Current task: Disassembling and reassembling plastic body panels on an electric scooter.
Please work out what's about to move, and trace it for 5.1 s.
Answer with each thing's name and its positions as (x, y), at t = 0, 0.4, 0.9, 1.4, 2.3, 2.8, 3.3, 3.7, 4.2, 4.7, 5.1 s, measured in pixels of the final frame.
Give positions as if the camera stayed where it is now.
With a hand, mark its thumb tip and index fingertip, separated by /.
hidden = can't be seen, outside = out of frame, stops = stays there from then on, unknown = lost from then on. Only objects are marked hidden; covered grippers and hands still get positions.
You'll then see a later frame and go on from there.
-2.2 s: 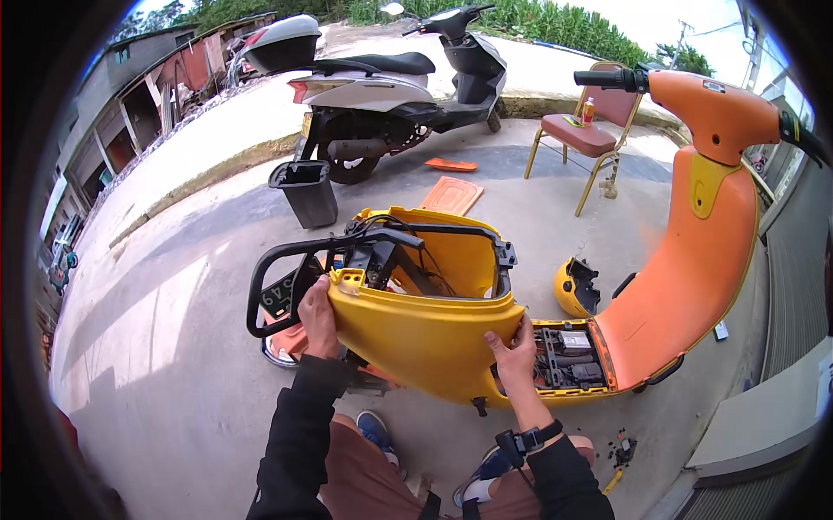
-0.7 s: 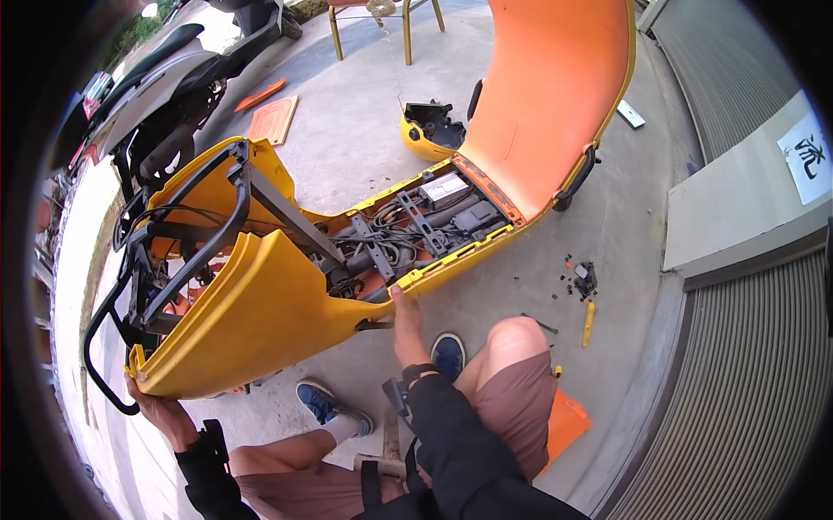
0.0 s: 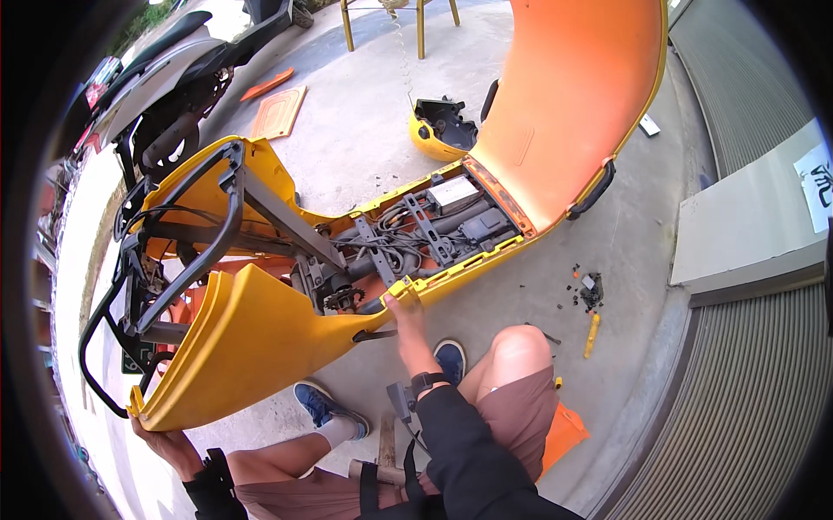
yellow scooter side panel: (254, 344) (273, 355) (311, 424) (378, 401) (343, 400) (363, 400) (364, 381) stops
curved orange scooter panel: (562, 433) (562, 433) (562, 433) (562, 433) (562, 433) (562, 433) (562, 433) (522, 427) (527, 421) (543, 414) (685, 328)
left hand: (130, 414)/(134, 392) (135, 443)/(146, 425) outside/(181, 487) outside/(246, 485) (237, 498)/(224, 457) (340, 459)/(321, 439) (362, 442)/(351, 428) (329, 458)/(325, 449) (367, 478)/(363, 466) (409, 476)/(406, 461) (493, 485)/(502, 456)
right hand: (388, 298)/(400, 289) (397, 298)/(403, 289) (395, 297)/(394, 300) (401, 293)/(394, 299) (418, 296)/(403, 300) (398, 350)/(390, 347) (573, 370)/(566, 350) (546, 450)/(568, 457) (540, 458)/(538, 453) (550, 470)/(556, 461) (687, 414)/(696, 388)

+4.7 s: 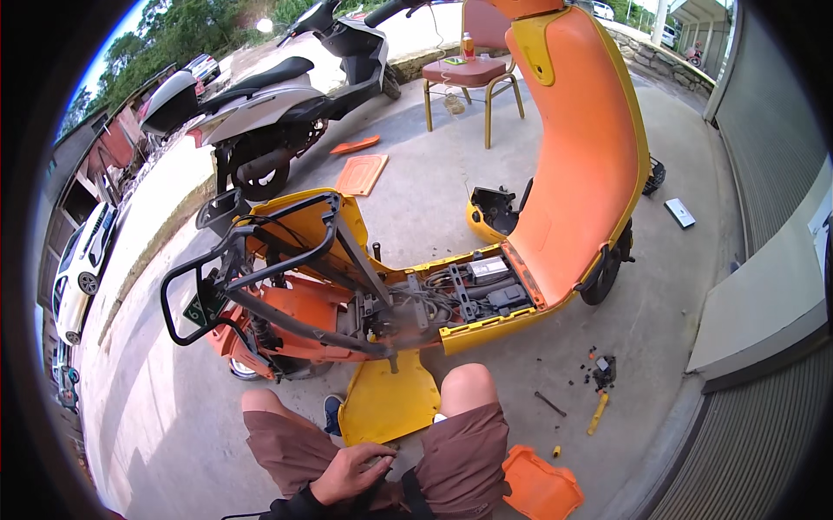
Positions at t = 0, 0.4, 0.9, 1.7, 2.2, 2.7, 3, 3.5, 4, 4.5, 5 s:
curved orange scooter panel: (540, 485) (659, 392) (368, 268) (362, 228) (365, 252) (375, 257) (380, 262) (372, 263) (376, 282) (390, 281) (453, 289)
left hand: (389, 465)/(391, 454) (448, 473)/(460, 447) (416, 339)/(408, 303) (377, 301)/(371, 284) (356, 307)/(357, 303) (371, 326)/(371, 307) (375, 323)/(372, 303) (346, 308)/(338, 289) (332, 312)/(331, 304) (322, 289)/(320, 272) (355, 232)/(376, 224)
right hand: outside (653, 470)/(669, 448) (429, 323)/(442, 304) (345, 294)/(364, 267) (329, 302)/(354, 252) (318, 317)/(346, 256) (325, 313)/(354, 258) (318, 313)/(353, 251) (352, 274)/(371, 239) (468, 269)/(477, 266) (501, 317)/(481, 318)

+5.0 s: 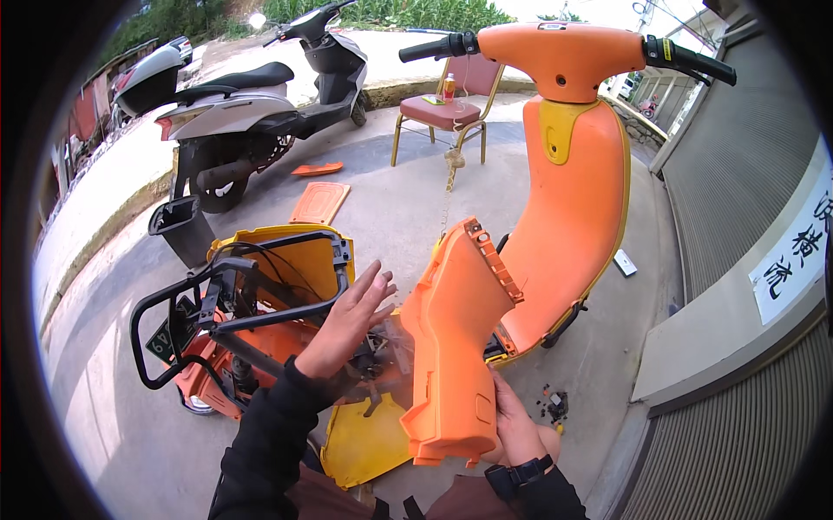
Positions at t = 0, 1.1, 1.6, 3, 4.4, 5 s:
curved orange scooter panel: (453, 341) (393, 284) (372, 295) (377, 325) (387, 319) (377, 317)
left hand: (381, 287)/(385, 275) (430, 333)/(418, 302) (352, 313)/(347, 305) (378, 352)/(370, 342) (379, 328)/(365, 310) (377, 336)/(362, 321)
right hand: (489, 364)/(468, 365) (389, 344)/(425, 306) (436, 319)/(441, 319) (423, 391)/(424, 373) (418, 397)/(424, 373) (414, 393)/(420, 373)

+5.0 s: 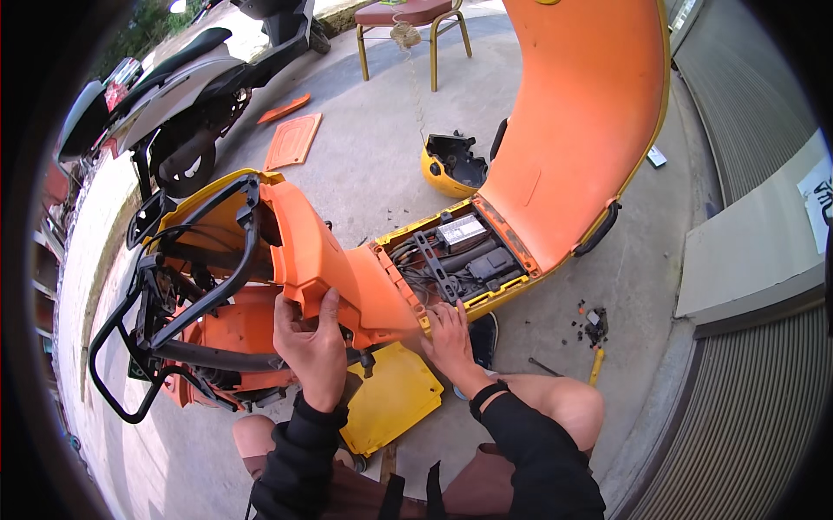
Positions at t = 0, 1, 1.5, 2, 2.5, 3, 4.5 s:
curved orange scooter panel: (332, 266) (345, 266) (338, 267) (343, 259) (338, 246) (342, 265) (347, 274)
left hand: (335, 295)/(313, 277) (340, 308)/(319, 292) (331, 296)/(308, 284) (368, 318)/(364, 309) (365, 309)/(361, 300) (365, 321)/(359, 313) (378, 334)/(375, 337)

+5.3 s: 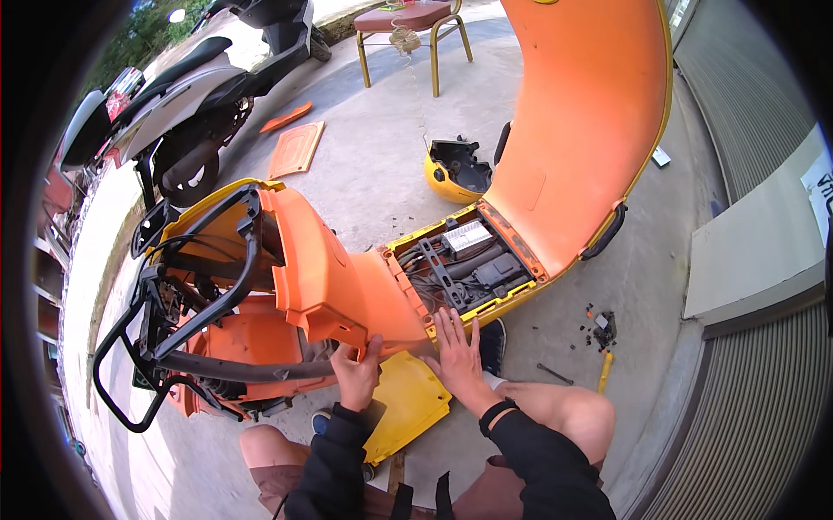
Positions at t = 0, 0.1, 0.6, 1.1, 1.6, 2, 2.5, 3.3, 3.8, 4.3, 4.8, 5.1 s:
curved orange scooter panel: (341, 279) (344, 272) (352, 272) (328, 266) (324, 262) (324, 268) (327, 237) (327, 251) (330, 251) (329, 252) (318, 240) (339, 242)
left hand: (376, 335)/(375, 339) (378, 332)/(377, 336) (383, 336)/(382, 333) (370, 324)/(367, 317) (256, 335)/(244, 308) (262, 240)/(265, 234) (261, 199)/(267, 199) (277, 303)/(265, 273) (309, 288)/(285, 287) (338, 301)/(329, 294) (356, 285)/(347, 279) (350, 287)/(346, 290)
right hand: (426, 356)/(437, 317) (424, 358)/(440, 315) (385, 328)/(409, 273) (301, 316)/(314, 238) (301, 311)/(307, 236) (304, 322)/(316, 257) (335, 273)/(372, 221) (302, 308)/(342, 231) (322, 307)/(347, 248) (289, 184)/(294, 190) (330, 196)/(324, 188) (380, 208)/(368, 217)

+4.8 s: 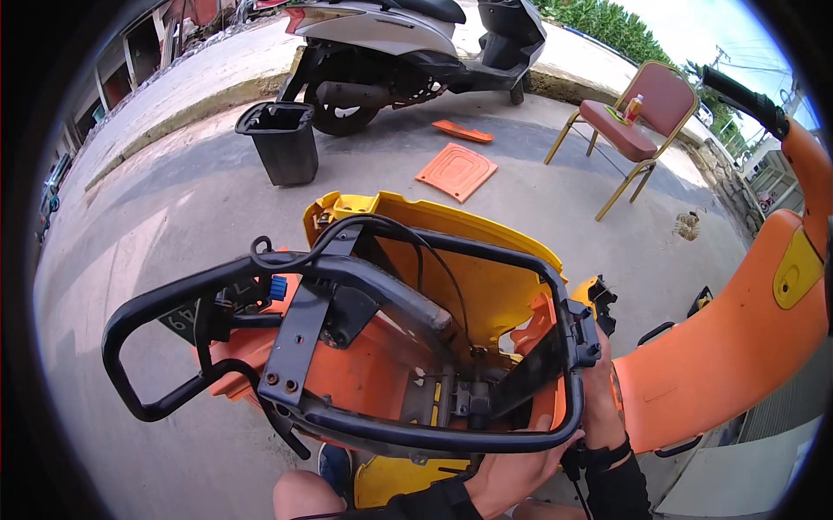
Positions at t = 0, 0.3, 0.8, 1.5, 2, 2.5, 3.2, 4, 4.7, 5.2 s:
curved orange scooter panel: (543, 364) (548, 371) (542, 397) (534, 404) (489, 375) (486, 375) (483, 375) (467, 379) (450, 392) (450, 396)
left hand: (577, 441)/(561, 425) (581, 446)/(559, 436) (541, 450)/(540, 423) (515, 447)/(508, 415) (488, 440)/(483, 434) (481, 440)/(479, 432) (476, 444)/(474, 435) (487, 447)/(485, 434) (453, 461)/(461, 452) (461, 454)/(468, 446)
right hand: (577, 332)/(564, 309) (588, 359)/(569, 356) (557, 436)/(564, 387) (536, 456)/(547, 425) (520, 466)/(537, 449) (518, 463)/(534, 444) (538, 443)/(548, 421) (510, 411)/(516, 391) (528, 371)/(520, 359) (522, 370)/(519, 363)

